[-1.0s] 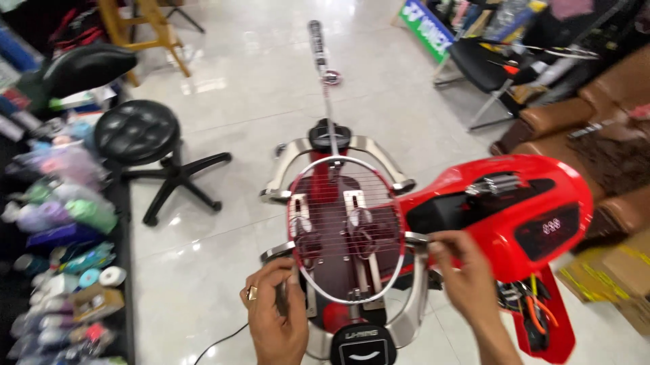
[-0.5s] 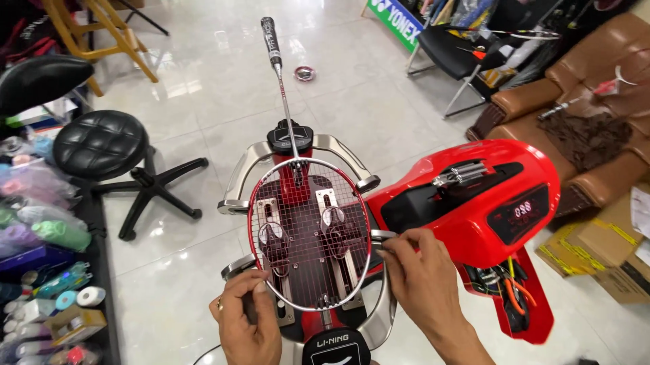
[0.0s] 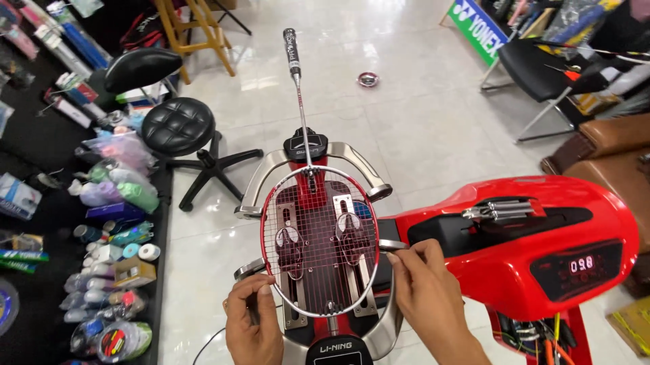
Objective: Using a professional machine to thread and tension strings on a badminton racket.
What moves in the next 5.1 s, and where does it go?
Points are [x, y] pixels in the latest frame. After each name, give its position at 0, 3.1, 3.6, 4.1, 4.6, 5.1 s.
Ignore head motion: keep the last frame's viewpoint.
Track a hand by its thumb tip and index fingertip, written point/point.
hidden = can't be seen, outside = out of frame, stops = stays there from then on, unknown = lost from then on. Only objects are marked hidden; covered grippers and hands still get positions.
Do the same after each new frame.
red and white badminton racket: [319, 235] [308, 243] [308, 243] [305, 247] stops
thin racket string: [384, 255] outside [418, 232] [427, 229] [429, 230] [434, 235]
left hand: [267, 289]/[269, 285] outside unknown

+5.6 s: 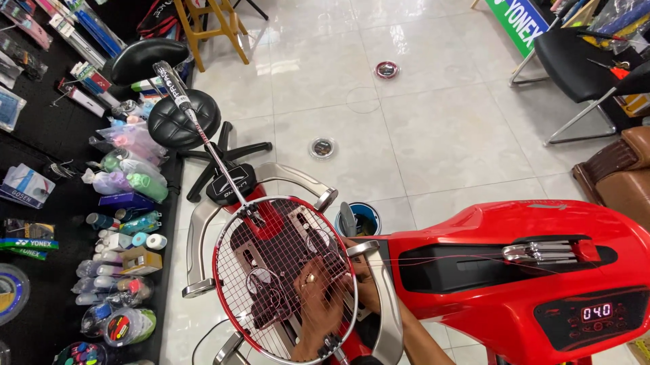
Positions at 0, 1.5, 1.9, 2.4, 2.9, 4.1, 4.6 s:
thin racket string: [427, 260] [424, 265] [423, 261] [427, 262] [427, 259] [252, 342] outside
left hand: [342, 282]/[339, 268] [343, 286]/[333, 267] [341, 276]/[303, 247] [349, 279]/[312, 246] [345, 279]/[306, 257] outside/[271, 353] outside
right hand: [339, 276]/[329, 269] [338, 279]/[336, 249] [339, 270]/[334, 245] [348, 268]/[344, 245] [344, 274]/[346, 244] [613, 255]/[623, 238] [576, 275]/[590, 252]

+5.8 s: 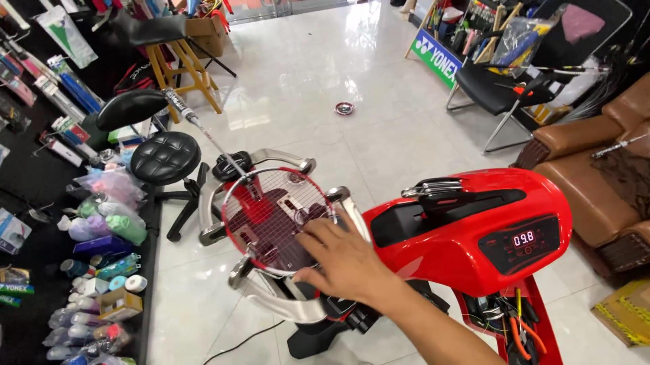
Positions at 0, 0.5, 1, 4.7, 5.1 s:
right hand: [297, 278]/[302, 238] [300, 277]/[314, 248] [297, 273]/[311, 249] [340, 310]/[329, 278] [396, 352]/[367, 347]

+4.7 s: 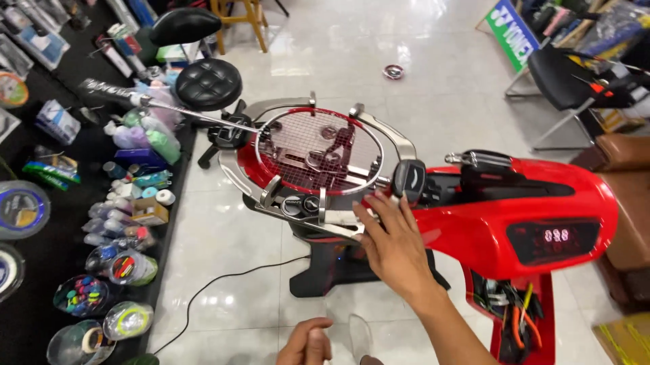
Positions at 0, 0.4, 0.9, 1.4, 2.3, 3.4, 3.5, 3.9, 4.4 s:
thin racket string: hidden hidden hidden hidden [541, 350] [557, 357] [556, 357] outside outside
orange-handled cutting pliers: [524, 324] [524, 324] [524, 324] [529, 311] [568, 364] outside outside [547, 348] [553, 300]
left hand: [316, 330]/[325, 325] [349, 340]/[356, 337] [446, 357]/[446, 351] outside [543, 355]/[543, 357] outside/[560, 364] outside outside outside
right hand: [361, 236]/[357, 204] [406, 283]/[378, 275] [477, 334]/[463, 330] [523, 335]/[531, 326] outside/[544, 359] outside outside [542, 357]/[530, 343] [538, 308]/[545, 301]

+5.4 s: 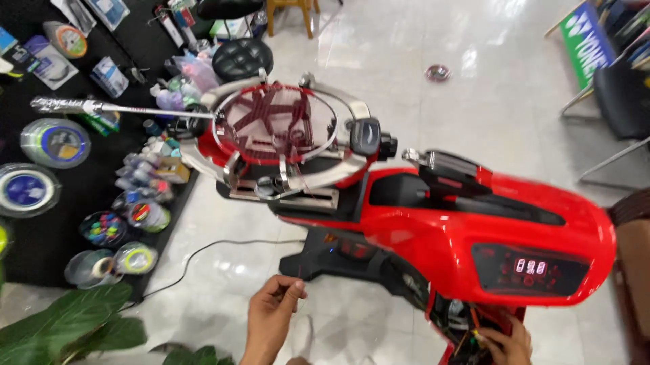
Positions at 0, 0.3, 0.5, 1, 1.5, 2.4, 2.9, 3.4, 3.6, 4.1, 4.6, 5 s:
red and white badminton racket: [272, 124] [272, 124] [281, 124] [285, 129] [285, 131] [283, 129] [279, 131] [284, 132] [286, 132] [282, 125] stops
thin racket string: [303, 281] [273, 227] [277, 214] [288, 180] [285, 180] [283, 170] [280, 167] [269, 167] [227, 134] [207, 168] [193, 145] [192, 141]
yellow-handled awl: [479, 336] [511, 350] [415, 272] [308, 183] [310, 185] [310, 166] [287, 153] [350, 188] [355, 163] [326, 152] [307, 169] [303, 169]
left hand: [300, 285]/[301, 288] [268, 235]/[268, 232] [280, 202]/[279, 196] [278, 187]/[281, 184] [282, 186]/[280, 181] [279, 174]/[279, 169] [275, 177]/[272, 170] [257, 172]/[259, 170] [215, 139]/[219, 134] [213, 170]/[214, 177] [196, 145]/[198, 153] [197, 141]/[197, 151]
right hand: [478, 336]/[481, 327] [499, 332]/[496, 327] [403, 300]/[403, 292] [315, 193]/[320, 175] [317, 196]/[320, 179] [319, 208]/[323, 172] [300, 178]/[303, 157] [363, 211]/[368, 191] [366, 177]/[364, 163] [340, 170]/[334, 158] [317, 183]/[312, 168] [316, 184]/[310, 169]

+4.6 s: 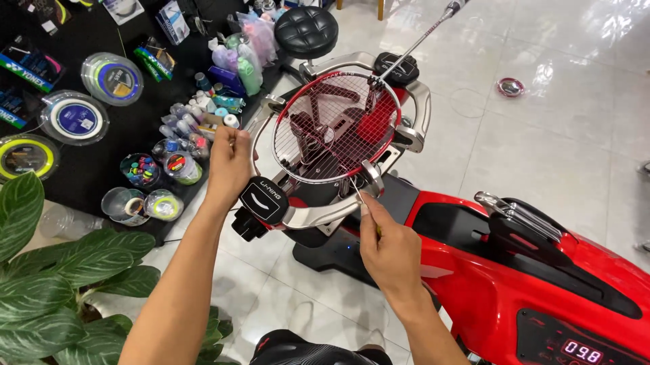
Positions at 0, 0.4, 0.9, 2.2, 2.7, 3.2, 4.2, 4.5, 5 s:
red and white badminton racket: [336, 127] [336, 126] [339, 125] hidden hidden [360, 134] [338, 136] stops
silver racket mounting turntable: [333, 145] [332, 144] [335, 142] hidden hidden [350, 156] [327, 151] stops
thin racket string: [242, 130] [242, 126] [243, 125] hidden hidden hidden [288, 158] [294, 162] [294, 162]
yellow-handled awl: [362, 201] [359, 201] [357, 194] outside outside outside stops
right hand: [364, 212]/[362, 192] [362, 212]/[360, 193] [364, 204]/[360, 185] outside outside [276, 272]/[276, 257] [319, 189]/[301, 183] [325, 194]/[312, 178] [325, 192]/[307, 182]

